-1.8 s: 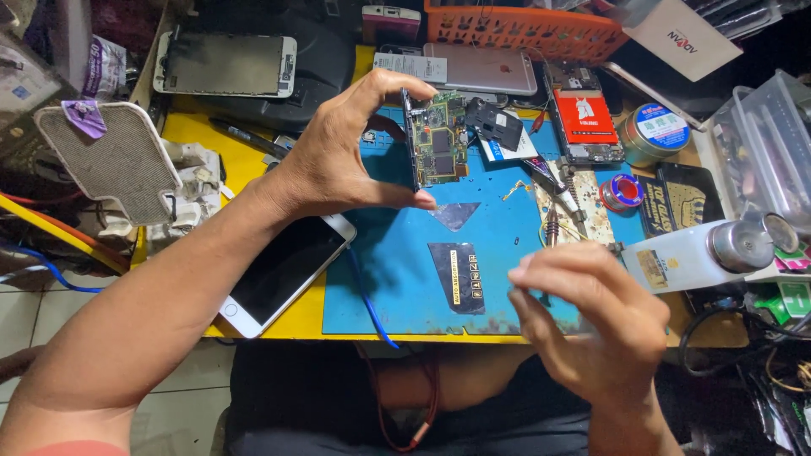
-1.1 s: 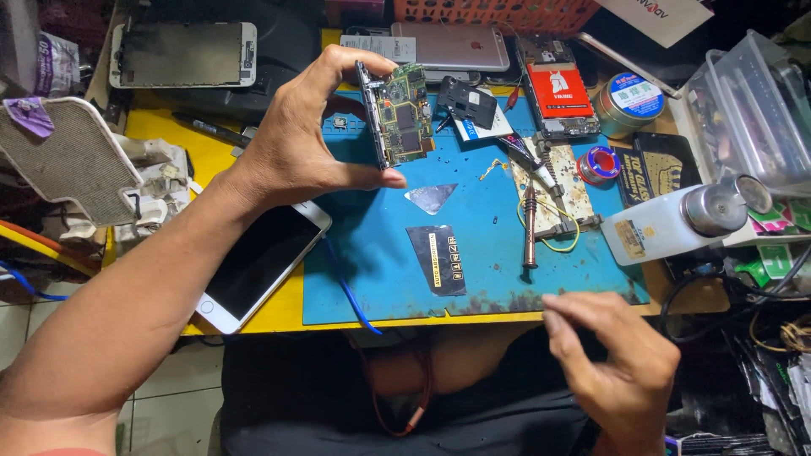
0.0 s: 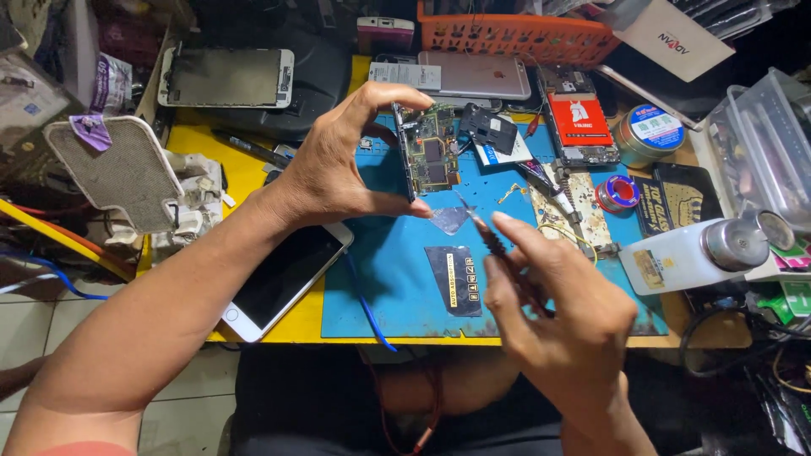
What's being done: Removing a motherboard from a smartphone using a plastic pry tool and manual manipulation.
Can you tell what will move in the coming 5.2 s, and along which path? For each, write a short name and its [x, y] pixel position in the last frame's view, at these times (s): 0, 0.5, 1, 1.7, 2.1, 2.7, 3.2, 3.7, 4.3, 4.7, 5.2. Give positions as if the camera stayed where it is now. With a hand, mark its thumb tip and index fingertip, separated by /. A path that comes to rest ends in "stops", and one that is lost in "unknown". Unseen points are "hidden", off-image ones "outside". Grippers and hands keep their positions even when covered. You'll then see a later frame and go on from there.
green phone motherboard: [432, 148] [437, 154] [439, 157] [441, 147] [439, 142] [438, 144] [435, 136] [420, 128] [432, 120] [427, 131] [423, 136]
opened black smartphone body: [404, 153] [426, 162] [450, 168] [483, 157] [484, 153] [469, 151] [443, 123] [398, 170] [386, 167] [385, 174] [400, 190]
brown-handled pry tool: [497, 247] [455, 232] [449, 223] [445, 203] [442, 195] [522, 141] [508, 107] [493, 118] [491, 113] [479, 123] [468, 125]
left hand: [424, 213]/[421, 105] [428, 222]/[427, 113] [431, 222]/[433, 118] [429, 202]/[430, 103] [427, 198]/[426, 102] [426, 202]/[424, 99] [424, 195]/[426, 94] [381, 99]/[452, 138] [403, 166]/[432, 151] [406, 157]/[411, 136] [403, 183]/[403, 107]
right hand: [489, 260]/[500, 221] [442, 234]/[440, 198] [441, 235]/[438, 195] [439, 227]/[438, 186] [437, 222]/[439, 186] [518, 193]/[525, 132] [468, 118]/[452, 75] [450, 133]/[449, 119] [452, 126]/[459, 130] [457, 143]/[453, 134] [451, 141]/[446, 126]

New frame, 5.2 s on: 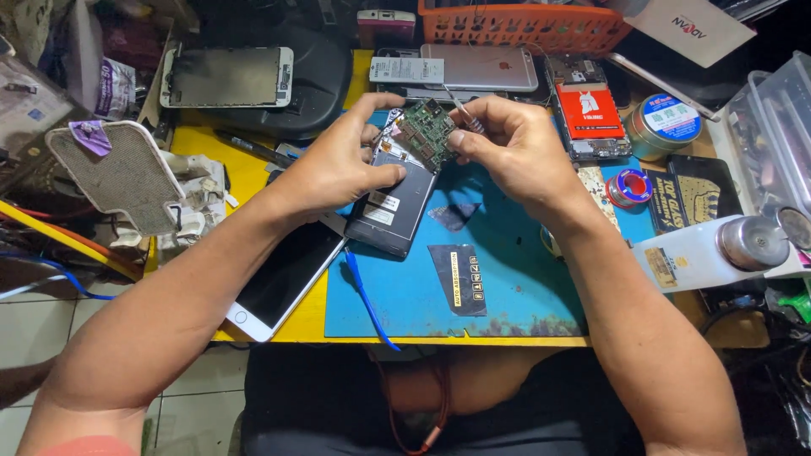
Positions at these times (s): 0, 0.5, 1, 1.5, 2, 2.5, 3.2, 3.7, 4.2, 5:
green phone motherboard: [424, 133] [421, 142] [432, 139] [430, 139] [435, 140] [415, 138] [409, 143] [410, 143] [410, 143] [411, 128]
brown-handled pry tool: [470, 120] [462, 130] [467, 126] [463, 127] [468, 130] [447, 133] [443, 137] [459, 156] [444, 159] [506, 135]
left hand: [404, 182]/[403, 103] [397, 182]/[389, 108] [405, 182]/[398, 121] [437, 212]/[413, 183] [433, 211]/[425, 179] [429, 183]/[404, 95] [425, 179]/[412, 104] [402, 185]/[425, 99] [397, 181]/[430, 110] [403, 150]/[406, 107]
right hand: [453, 137]/[448, 122] [445, 145]/[439, 129] [452, 144]/[454, 129] [448, 142]/[451, 129] [454, 148]/[457, 128] [429, 148]/[439, 133] [424, 153]/[438, 144] [429, 184]/[435, 180] [426, 182]/[424, 182] [458, 129]/[468, 139]

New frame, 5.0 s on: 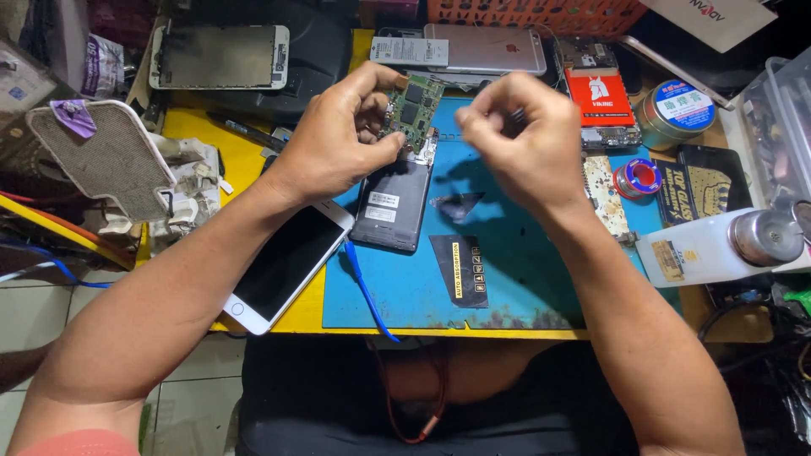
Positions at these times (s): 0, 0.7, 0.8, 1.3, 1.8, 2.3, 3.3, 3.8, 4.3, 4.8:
green phone motherboard: [413, 111] [398, 77] [392, 70] [387, 55] [365, 34] [377, 47] [403, 87] [435, 175] [436, 176] [440, 182]
opened black smartphone body: [394, 194] [394, 194] [394, 194] [385, 184] [457, 124] [474, 103] [383, 79] stops
brown-handled pry tool: [513, 120] [491, 138] [446, 203] [421, 259] [519, 196] [527, 164] [438, 185] [525, 198] [484, 169] hidden
left hand: [404, 135]/[409, 90] [380, 97]/[384, 59] [375, 87]/[380, 53] [378, 86]/[372, 40] [352, 62]/[347, 12] [360, 67]/[361, 24] [378, 87]/[388, 58] [414, 167]/[435, 144] [420, 173]/[443, 143] [421, 175]/[440, 148]
right hand: [463, 113]/[473, 124] [448, 143]/[460, 135] [403, 221]/[422, 178] [403, 240]/[405, 223] [461, 177]/[475, 156] [473, 148]/[487, 132] [424, 184]/[416, 154] [510, 206]/[522, 180] [443, 194]/[440, 197] [476, 171]/[475, 165]

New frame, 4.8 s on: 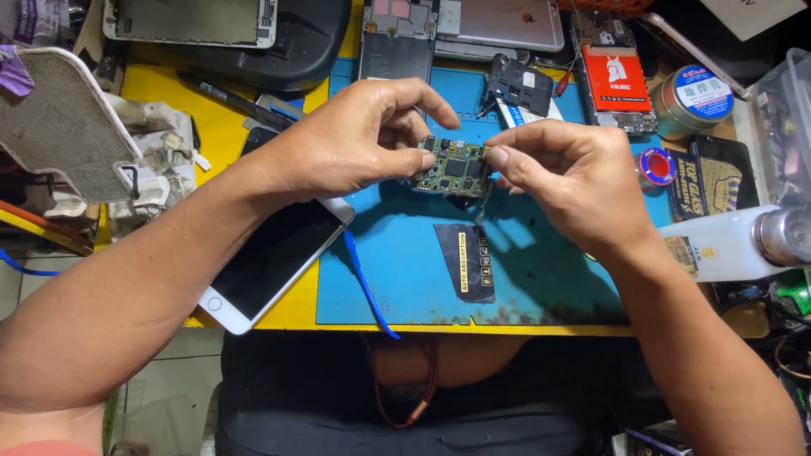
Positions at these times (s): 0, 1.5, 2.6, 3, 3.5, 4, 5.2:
green phone motherboard: [452, 167] [434, 144] [434, 150] [433, 139] [430, 116] [420, 82] [447, 119]
left hand: [434, 160]/[455, 129] [438, 145]/[443, 124] [436, 148]/[443, 128] [429, 136]/[436, 118] [426, 115]/[430, 91] [410, 84]/[414, 53] [444, 119]/[457, 107]
right hand: [494, 157]/[491, 150] [465, 161]/[467, 153] [474, 149]/[461, 155] [477, 151]/[476, 151] [466, 156]/[470, 126] [461, 132]/[462, 120] [466, 130]/[468, 108]

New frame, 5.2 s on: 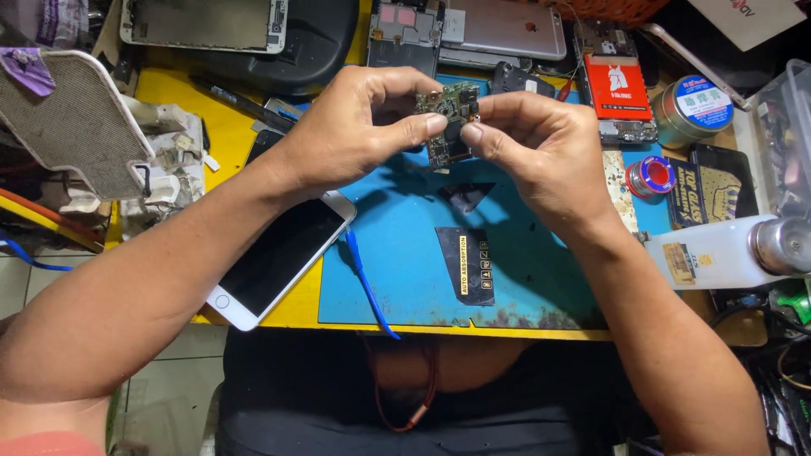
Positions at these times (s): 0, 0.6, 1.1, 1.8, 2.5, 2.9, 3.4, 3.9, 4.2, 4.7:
green phone motherboard: [449, 124] [443, 134] [444, 138] [458, 122] [444, 104] [440, 104] [442, 146] [449, 167] stops
white bottle with metal cap: [727, 253] [727, 253] [727, 253] [727, 253] [727, 253] [727, 253] [727, 253] [725, 252] [790, 233] [774, 155]
left hand: [446, 124]/[459, 112] [444, 132]/[465, 121] [447, 137]/[461, 137] [442, 116]/[452, 88] [430, 108]/[429, 94] [421, 104]/[421, 87] [427, 143]/[428, 135] [429, 163]/[436, 145] stops
right hand: [467, 135]/[470, 113] [467, 114]/[468, 121] [476, 117]/[469, 128] [473, 127]/[481, 105] [453, 130]/[457, 119] [468, 153]/[474, 135] [466, 176]/[473, 120] [701, 275]/outside [776, 254]/outside [753, 162]/outside

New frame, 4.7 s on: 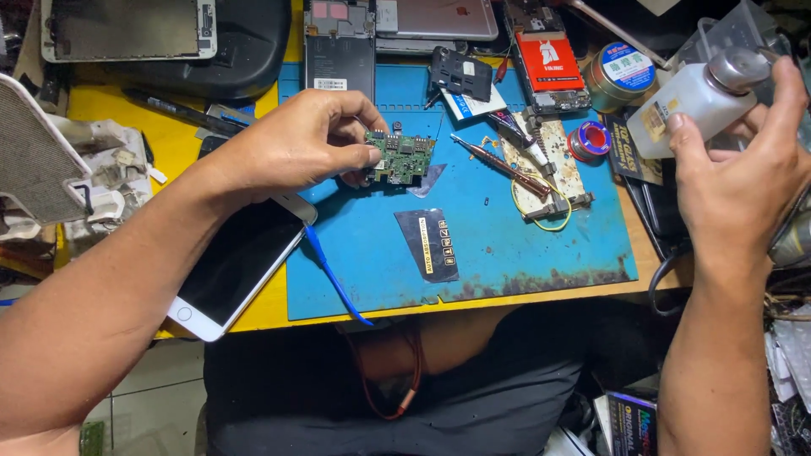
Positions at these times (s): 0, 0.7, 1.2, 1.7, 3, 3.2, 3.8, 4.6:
green phone motherboard: [399, 158] [401, 157] [400, 156] [400, 153] [400, 153] [401, 149] [394, 120] [411, 176]
brown-handled pry tool: [504, 168] [498, 149] [538, 124] [505, 126] stops
stained white circuit board holder: [542, 170] [542, 170] [542, 170] [542, 170] [542, 170] [537, 167] [572, 212] [390, 232]
dark glue tube with white cap: [518, 136] [511, 135] [534, 119] [510, 80] stops
left hand: [379, 156]/[385, 136] [378, 154]/[386, 138] [380, 151]/[386, 137] [379, 152]/[385, 135] [380, 151]/[387, 134] [380, 147]/[385, 130] [373, 121]/[378, 102] [391, 174]/[397, 156]
right hand: [678, 117]/[781, 60] [511, 165]/[513, 142] [558, 137]/[562, 118] [556, 174]/[568, 169] [660, 204]/[649, 192] [563, 223]/[549, 197] [668, 249]/[643, 217] [442, 215]/[451, 173]

